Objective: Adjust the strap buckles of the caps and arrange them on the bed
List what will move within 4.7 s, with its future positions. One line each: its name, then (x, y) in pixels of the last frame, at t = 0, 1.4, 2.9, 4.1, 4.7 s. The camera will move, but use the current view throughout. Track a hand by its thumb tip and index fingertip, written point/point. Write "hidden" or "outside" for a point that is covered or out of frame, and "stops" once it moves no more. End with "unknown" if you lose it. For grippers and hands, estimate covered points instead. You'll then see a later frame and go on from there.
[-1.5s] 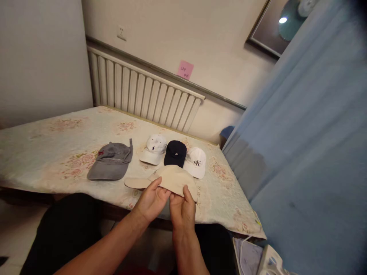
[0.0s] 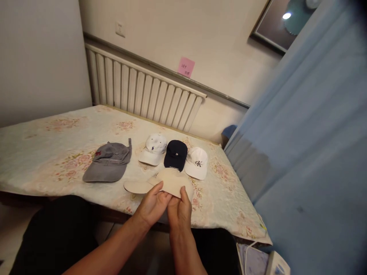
beige baseball cap: (166, 183) (171, 181) (170, 196) (168, 193) (165, 194)
left hand: (164, 181)/(171, 175) (170, 186)/(172, 172) (158, 180)/(172, 186) (157, 181)/(167, 187) (153, 180)/(166, 187)
right hand: (183, 185)/(179, 176) (182, 186)/(185, 179) (194, 188)/(185, 185) (189, 187)/(177, 184) (186, 189)/(177, 188)

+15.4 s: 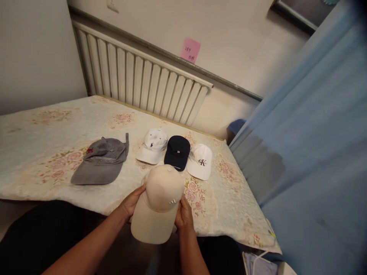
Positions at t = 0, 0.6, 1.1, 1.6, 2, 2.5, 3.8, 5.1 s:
right hand: (181, 194)/(178, 189) (181, 194)/(178, 190) (181, 194)/(178, 190) (181, 194)/(178, 190) (180, 194)/(178, 190) (180, 194)/(178, 190) (178, 196)/(178, 188) (180, 201)/(175, 198)

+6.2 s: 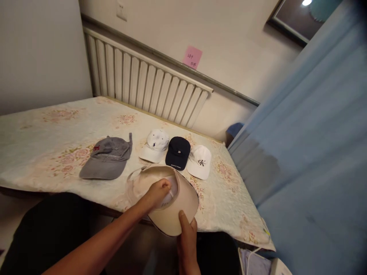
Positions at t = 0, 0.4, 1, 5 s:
beige baseball cap: (166, 199) (154, 206) (152, 208) (167, 197)
left hand: (172, 189)/(172, 188) (167, 187)/(169, 184) (160, 180)/(159, 184) unknown
right hand: (182, 210)/(184, 202) (174, 217)/(176, 207) (173, 217)/(174, 208) (184, 217)/(181, 200)

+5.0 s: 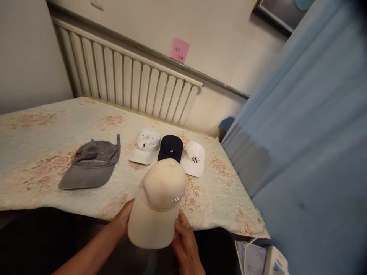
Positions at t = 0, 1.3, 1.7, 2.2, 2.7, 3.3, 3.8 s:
beige baseball cap: (158, 202) (186, 182) (185, 184) (184, 184) (185, 185) (185, 180) (184, 181)
right hand: (176, 221)/(173, 203) (199, 196)/(198, 191) (198, 198)/(198, 192) (198, 198)/(198, 191) (203, 184)/(201, 183) (199, 172)/(197, 171) (198, 176)/(196, 176)

